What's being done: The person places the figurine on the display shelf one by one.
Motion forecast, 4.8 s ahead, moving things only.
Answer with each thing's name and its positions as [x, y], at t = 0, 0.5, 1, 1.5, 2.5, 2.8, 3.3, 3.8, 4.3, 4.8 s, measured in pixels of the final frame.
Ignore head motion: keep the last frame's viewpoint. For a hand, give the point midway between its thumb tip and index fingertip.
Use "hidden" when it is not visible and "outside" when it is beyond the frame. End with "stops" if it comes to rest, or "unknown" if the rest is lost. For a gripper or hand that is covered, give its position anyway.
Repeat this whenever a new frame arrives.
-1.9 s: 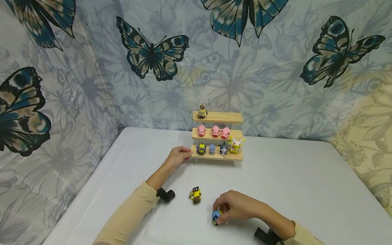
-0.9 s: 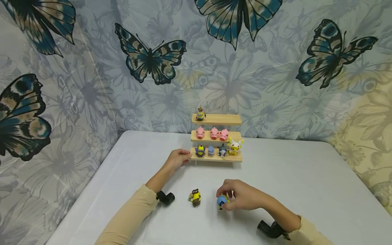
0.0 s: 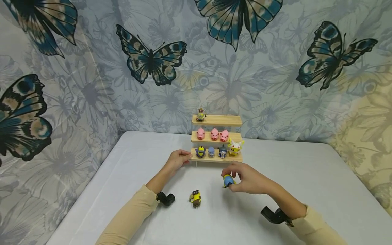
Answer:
yellow minion figurine in blue overalls: [228, 181] [227, 160] [226, 143] [229, 128] [222, 116] [216, 118] stops
right hand: [231, 182] [229, 161] [228, 143] [232, 128] [225, 117] [219, 118] stops

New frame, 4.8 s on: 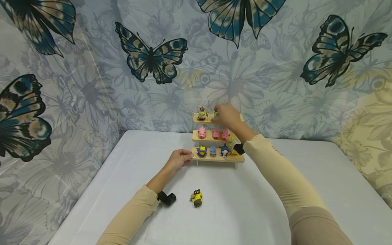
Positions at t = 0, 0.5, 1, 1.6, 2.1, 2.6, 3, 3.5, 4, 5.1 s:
right hand: [220, 116] [220, 116] [221, 116] [223, 113] [222, 116] [225, 112] [225, 111] [225, 112] [221, 112] [227, 103]

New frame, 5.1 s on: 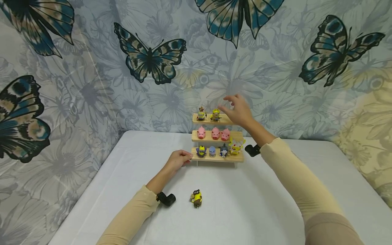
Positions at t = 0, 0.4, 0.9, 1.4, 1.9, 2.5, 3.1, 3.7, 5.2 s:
yellow minion figurine in brown outfit: [197, 199] [197, 199] [197, 199] [197, 199] [196, 198] [196, 202] [199, 199] [200, 201] [224, 147]
right hand: [227, 103] [221, 123] [209, 168] [202, 186] [202, 199] [199, 203] [201, 199] [198, 198] [227, 144]

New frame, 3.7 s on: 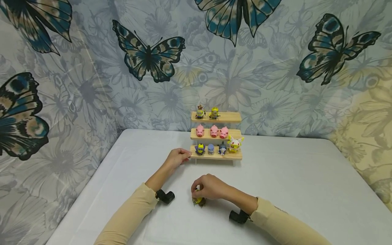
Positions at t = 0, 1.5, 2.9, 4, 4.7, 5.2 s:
yellow minion figurine in brown outfit: [199, 198] [222, 145] [236, 114] stops
right hand: [197, 196] [225, 142] [240, 111] stops

